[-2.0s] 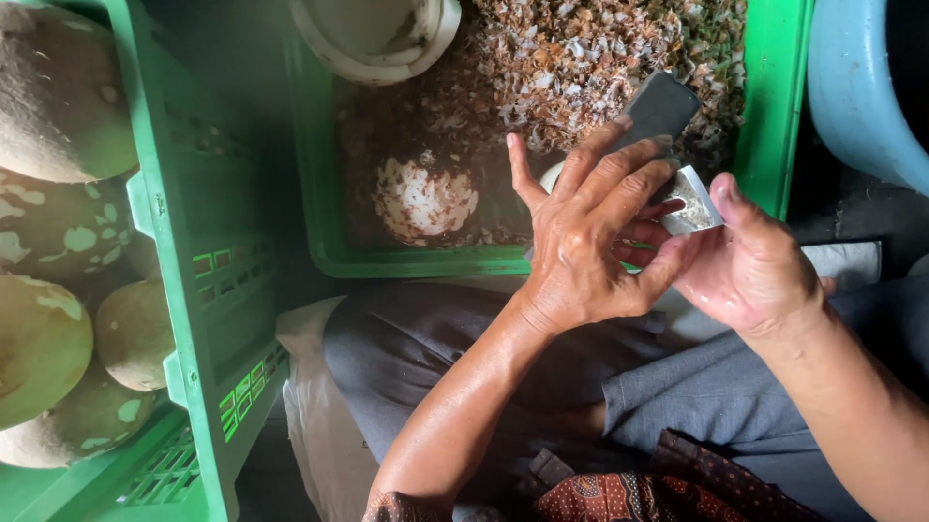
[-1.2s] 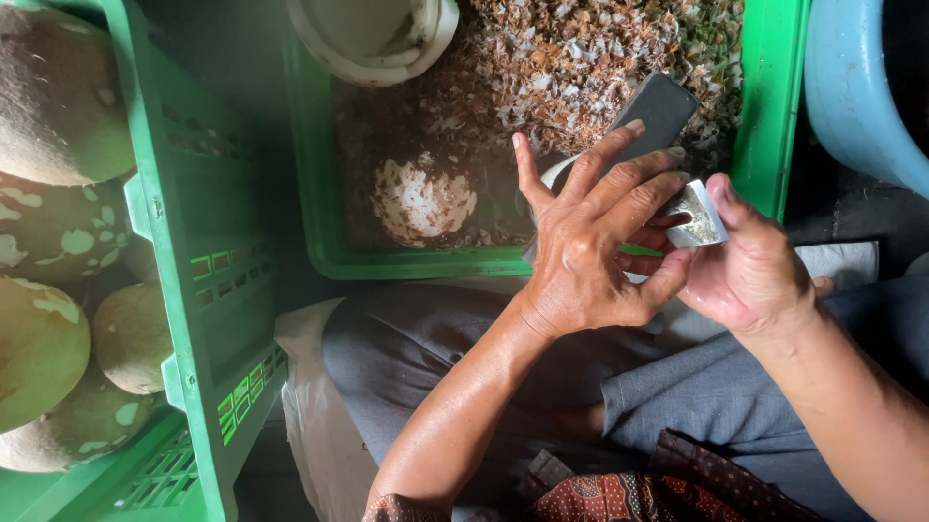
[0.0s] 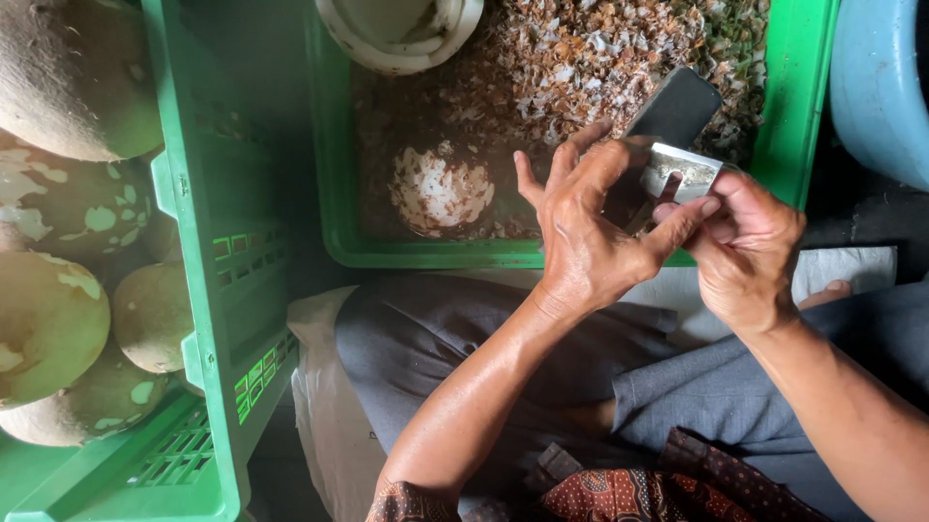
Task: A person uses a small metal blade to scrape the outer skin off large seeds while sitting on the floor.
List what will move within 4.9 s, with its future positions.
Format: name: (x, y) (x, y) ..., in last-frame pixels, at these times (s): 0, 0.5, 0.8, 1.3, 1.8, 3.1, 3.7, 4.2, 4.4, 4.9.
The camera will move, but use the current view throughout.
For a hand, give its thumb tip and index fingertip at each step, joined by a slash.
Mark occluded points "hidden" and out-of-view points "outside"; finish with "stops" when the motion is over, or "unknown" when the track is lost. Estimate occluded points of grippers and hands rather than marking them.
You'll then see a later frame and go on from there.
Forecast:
small slotted metal blade: (679, 175) (702, 178) (707, 188) (715, 206) (714, 189) (795, 139) hidden hidden hidden hidden
dark rectangular sharpening stone: (658, 133) (658, 133) (658, 133) (658, 133) (658, 133) (658, 133) (688, 178) (665, 181) (670, 182) (664, 176)
left hand: (711, 217)/(653, 165) (686, 191)/(662, 193) (691, 204)/(671, 209) (688, 202)/(689, 214) (683, 209)/(678, 198) (737, 290)/(674, 179) (652, 270)/(625, 201) (627, 269)/(605, 200) (625, 269)/(599, 200) (627, 265)/(598, 196)
right hand: (677, 219)/(690, 199) (703, 210)/(690, 185) (711, 212)/(702, 182) (727, 223)/(725, 190) (717, 201)/(713, 174) (771, 152)/(808, 118) (683, 236)/(691, 200) (683, 208)/(710, 138) (670, 219)/(705, 145) (669, 207)/(697, 130)

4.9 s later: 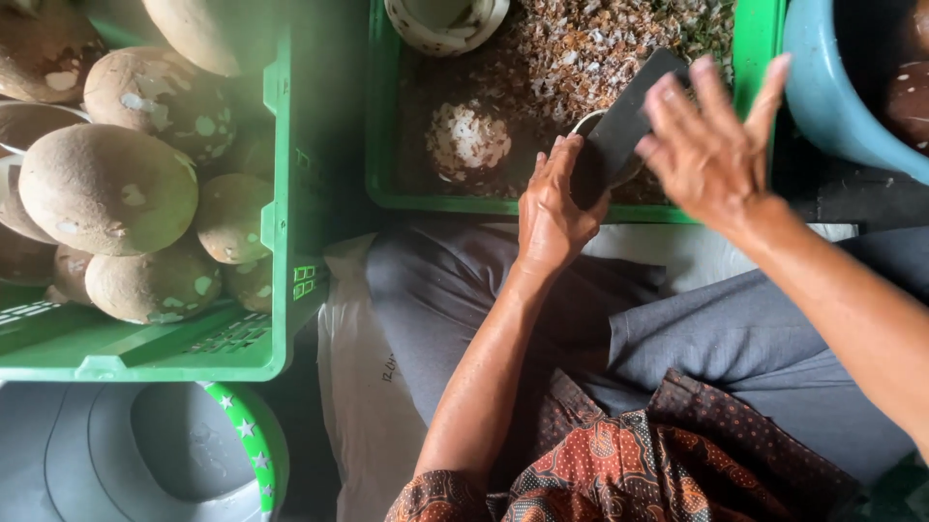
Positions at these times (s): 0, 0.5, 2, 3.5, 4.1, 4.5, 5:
left hand: (606, 196)/(580, 136) (602, 196)/(577, 135) (601, 195)/(577, 135) (619, 172)/(615, 161) (601, 163)/(605, 177) (583, 151)/(585, 156) (637, 170)/(610, 133)
right hand: (631, 149)/(643, 98) (636, 153)/(638, 97) (621, 184)/(619, 124) (658, 162)/(639, 160) (655, 177)/(649, 162) (663, 161)/(653, 152) (649, 168)/(638, 138)

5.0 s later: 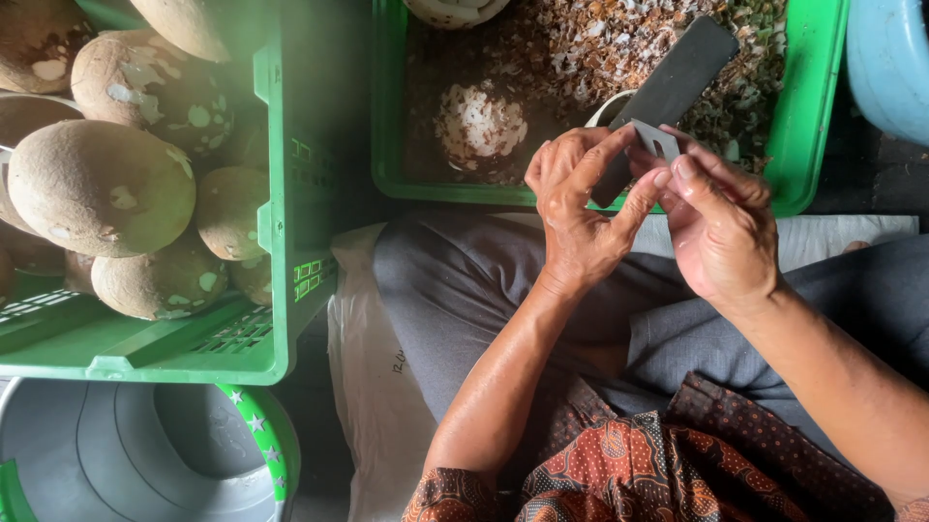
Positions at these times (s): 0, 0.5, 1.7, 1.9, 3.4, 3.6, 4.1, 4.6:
small slotted metal blade: (656, 142) (654, 152) (642, 179) (644, 185) (633, 161) (638, 159) hidden hidden
dark rectangular sharpening stone: (659, 103) (659, 103) (659, 103) (659, 103) (659, 103) (659, 103) (655, 115) (672, 120)
left hand: (668, 178)/(637, 134) (665, 197)/(650, 132) (656, 214)/(641, 143) (654, 218)/(644, 151) (659, 193)/(622, 145) (666, 193)/(629, 158) (636, 201)/(588, 139) (637, 202)/(604, 144)
right hand: (682, 173)/(670, 137) (677, 181)/(666, 140) (679, 180)/(657, 165) (675, 176)/(627, 167) (635, 215)/(643, 151) (655, 189)/(649, 150) (712, 130)/(709, 106) (671, 165)/(662, 146)

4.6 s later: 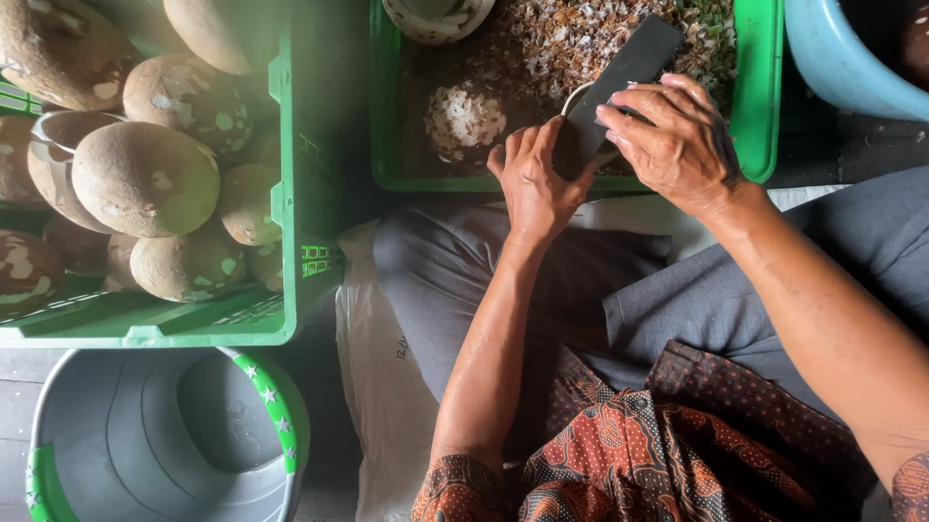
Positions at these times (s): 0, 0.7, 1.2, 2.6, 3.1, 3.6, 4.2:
dark rectangular sharpening stone: (617, 96) (607, 88) (601, 86) (600, 84) (597, 89) (591, 94) (598, 90)
left hand: (596, 168)/(561, 119) (579, 169)/(556, 107) (571, 173)/(550, 107) stops
right hand: (615, 128)/(603, 111) (611, 131)/(594, 114) (600, 128)/(595, 117) (595, 126)/(594, 99) (620, 105)/(607, 97) (613, 106)/(607, 93) (609, 127)/(599, 121)

